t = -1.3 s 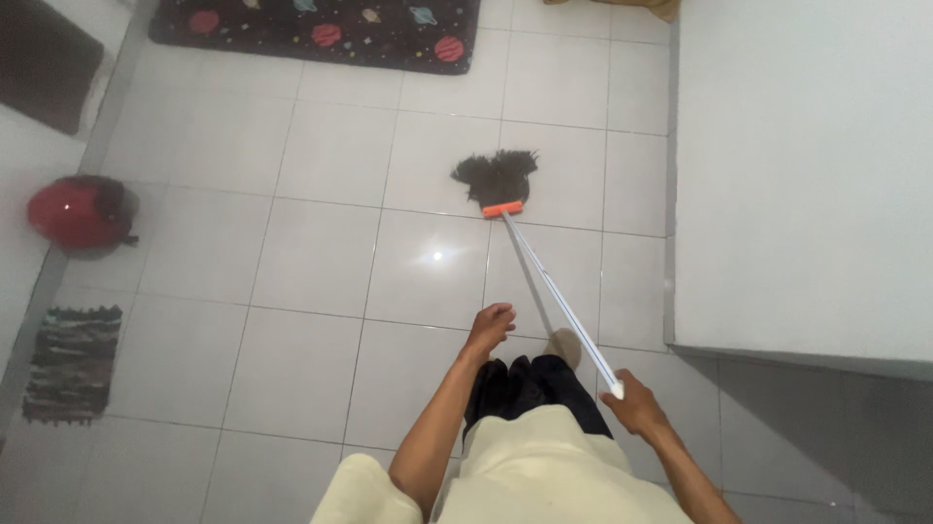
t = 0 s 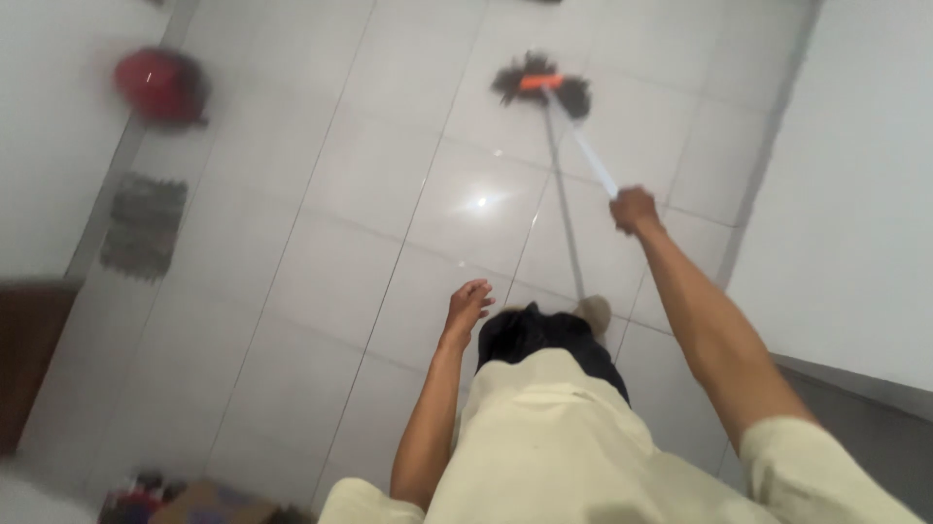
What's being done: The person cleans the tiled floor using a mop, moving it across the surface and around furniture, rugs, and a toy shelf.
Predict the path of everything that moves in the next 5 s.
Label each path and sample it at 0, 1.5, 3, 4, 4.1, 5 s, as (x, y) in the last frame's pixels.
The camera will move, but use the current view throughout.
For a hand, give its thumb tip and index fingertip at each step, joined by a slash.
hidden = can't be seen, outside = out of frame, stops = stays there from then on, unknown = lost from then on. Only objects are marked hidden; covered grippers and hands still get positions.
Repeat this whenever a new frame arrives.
string mop with orange clamp and pale handle: (571, 128) (511, 325) (618, 442) (596, 336) (598, 363) (622, 472)
left hand: (487, 287)/(487, 282) (568, 394)/(581, 377) (598, 501)/(601, 474) (499, 423)/(501, 412) (514, 414)/(515, 401) (533, 408)/(535, 396)
right hand: (615, 202)/(618, 218) (595, 427)/(586, 403) outside (620, 457)/(630, 448) (623, 497)/(631, 488) outside

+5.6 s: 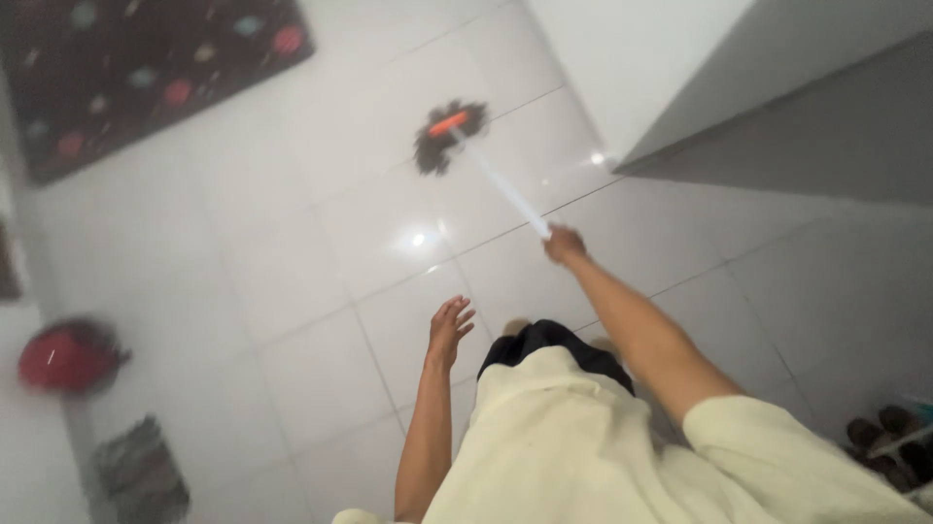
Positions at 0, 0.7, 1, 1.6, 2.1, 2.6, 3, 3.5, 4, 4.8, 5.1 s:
string mop with orange clamp and pale handle: (488, 172) (538, 232) (586, 274) (683, 357) (635, 285) (527, 157) (504, 116) (592, 176) (690, 262) (672, 233) (598, 156)
left hand: (457, 303)/(460, 298) (505, 357)/(507, 348) (571, 375)/(571, 364) (619, 376)/(619, 367) (593, 370)/(593, 362) (513, 306)/(518, 302) (495, 291)/(500, 286) (569, 309)/(567, 299) (653, 339)/(648, 330) (620, 322)/(619, 316) (566, 311)/(568, 304)
right hand: (540, 237)/(546, 227) (619, 300)/(614, 291) (689, 362)/(683, 342) (834, 488)/(842, 492) (760, 396)/(757, 377) (611, 223)/(611, 214) (567, 166)/(571, 167) (679, 228)/(677, 221) (796, 351)/(791, 330) (793, 312)/(789, 293) (693, 216)/(694, 213)

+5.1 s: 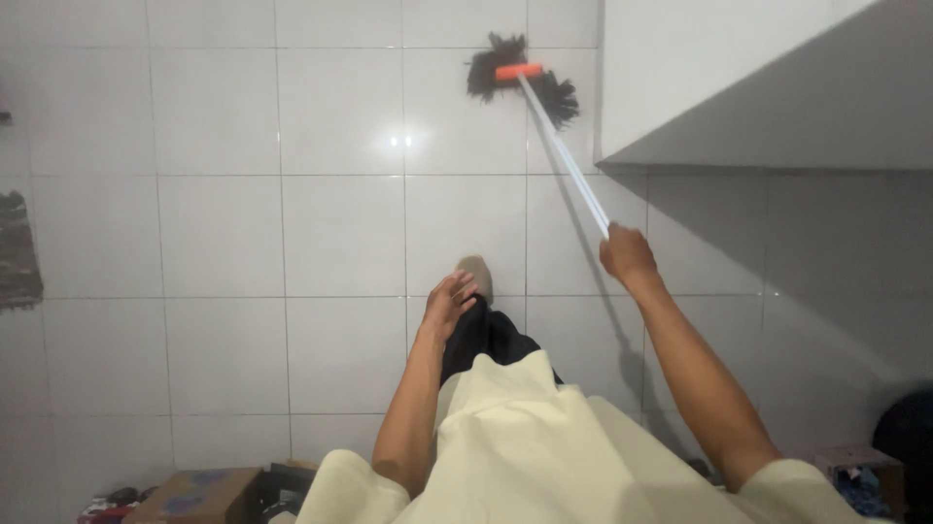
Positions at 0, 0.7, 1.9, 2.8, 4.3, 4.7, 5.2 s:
string mop with orange clamp and pale handle: (554, 137) (554, 108) (596, 212) (631, 16) (583, 228) (598, 246) (618, 200)
left hand: (453, 276)/(462, 270) (438, 210)/(451, 207) (467, 200)/(475, 201) (453, 269)/(455, 264) (465, 282)/(470, 274) (474, 279)/(481, 272) (458, 294)/(462, 287)
right hand: (608, 241)/(612, 238) (623, 238)/(636, 239) (651, 372)/(659, 354) (656, 100)/(658, 97) (643, 350)/(650, 349) (672, 388)/(676, 368) (638, 341)/(648, 323)

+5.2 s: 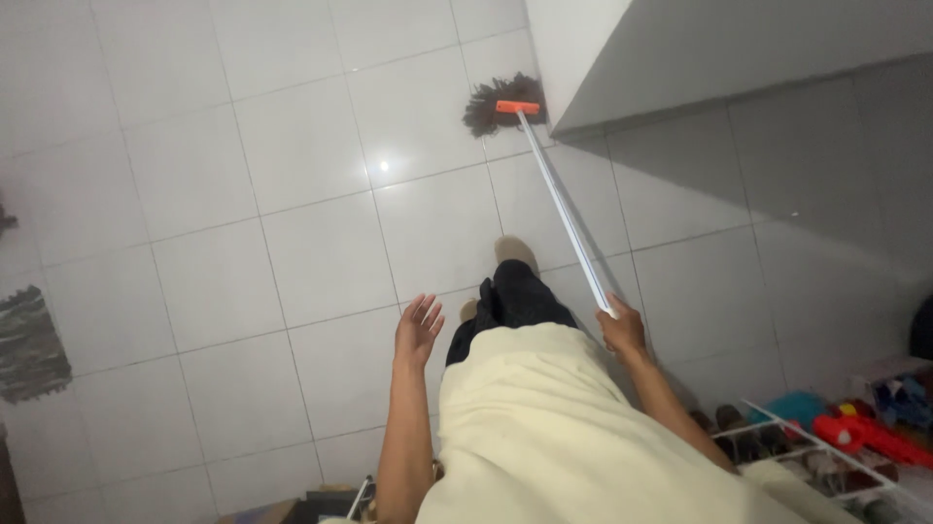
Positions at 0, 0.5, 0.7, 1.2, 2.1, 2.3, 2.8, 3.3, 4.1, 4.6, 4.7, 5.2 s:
string mop with orange clamp and pale handle: (551, 180) (531, 83) (537, 39) (533, 59) (555, 255) (562, 292) (599, 355) (595, 324) (421, 257) (446, 283) (473, 285) (618, 284)
left hand: (417, 301)/(423, 294) (407, 283)/(413, 277) (412, 296)/(416, 290) (410, 327)/(415, 315) (434, 377)/(441, 362) (443, 365)/(452, 351) (492, 363)/(500, 351) (456, 372)/(463, 361) (501, 459)/(497, 441) outside/(559, 509) outside/(567, 511) (578, 467)/(573, 448)
right hand: (597, 313)/(606, 293) (570, 185)/(579, 170) (571, 127)/(575, 116) (561, 132)/(571, 122) (621, 347)/(628, 344) (642, 404)/(648, 403) (744, 481)/(755, 484) (747, 422)/(746, 400) (506, 258)/(504, 246) (530, 263)/(524, 256) (565, 264)/(555, 255) (780, 295)/(766, 271)

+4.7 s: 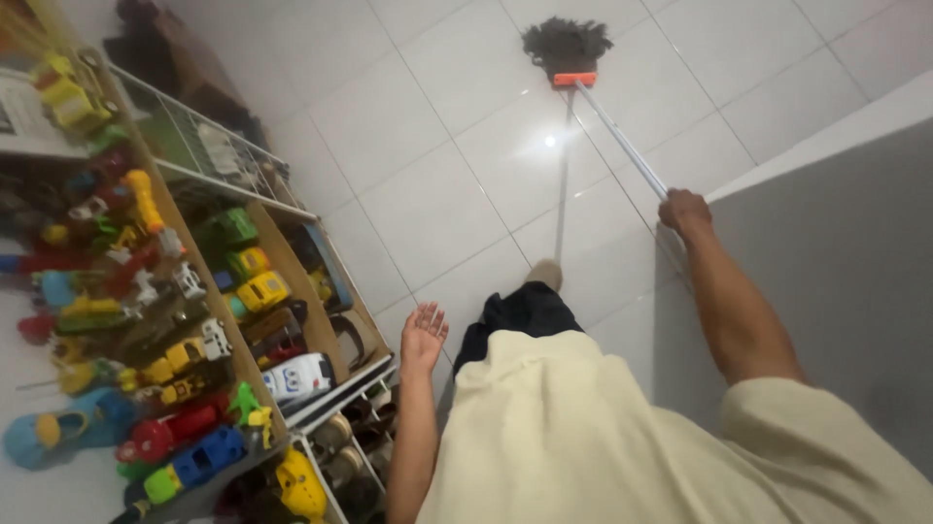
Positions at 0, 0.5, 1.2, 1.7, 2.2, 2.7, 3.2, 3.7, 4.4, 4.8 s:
string mop with orange clamp and pale handle: (612, 128) (661, 269) (754, 336) (765, 265) (657, 167) (634, 158) (696, 242) (723, 288) (613, 166) (558, 137)
left hand: (416, 307)/(426, 302) (470, 298)/(480, 294) (568, 282)/(576, 279) (579, 315)/(584, 306) (570, 328)/(574, 317) (567, 355)/(570, 341) (630, 290)/(634, 284) (640, 284)/(645, 278) (561, 357)/(565, 344) (513, 375)/(516, 361)
right hand: (669, 202)/(668, 197) (732, 408)/(743, 394) outside outside (736, 210)/(752, 212) (693, 208)/(705, 213) (834, 350)/(832, 339) (905, 409)/(897, 384) (699, 192)/(693, 185) (630, 167)/(623, 167)

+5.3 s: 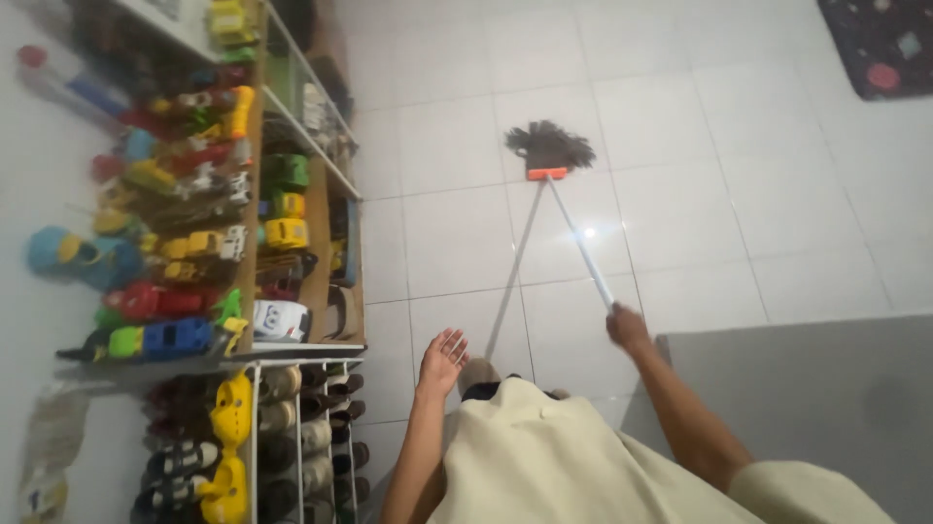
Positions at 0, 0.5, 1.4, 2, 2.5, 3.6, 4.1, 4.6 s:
string mop with orange clamp and pale handle: (571, 230) (584, 334) (583, 259) (532, 165) (539, 224) (588, 407) (580, 329) (568, 285)
left hand: (442, 331)/(453, 326) (469, 307)/(481, 308) (463, 298)/(473, 295) (466, 356)/(473, 350) (500, 325)/(501, 314) (551, 431)/(554, 422) (541, 434)/(543, 421) (525, 457)/(527, 435)
right hand: (607, 308)/(610, 304) (639, 489)/(647, 478) (682, 359)/(689, 359) (569, 213)/(577, 222) (579, 281)/(578, 280) outside/(648, 499) (620, 407)/(622, 389) (593, 342)/(598, 341)

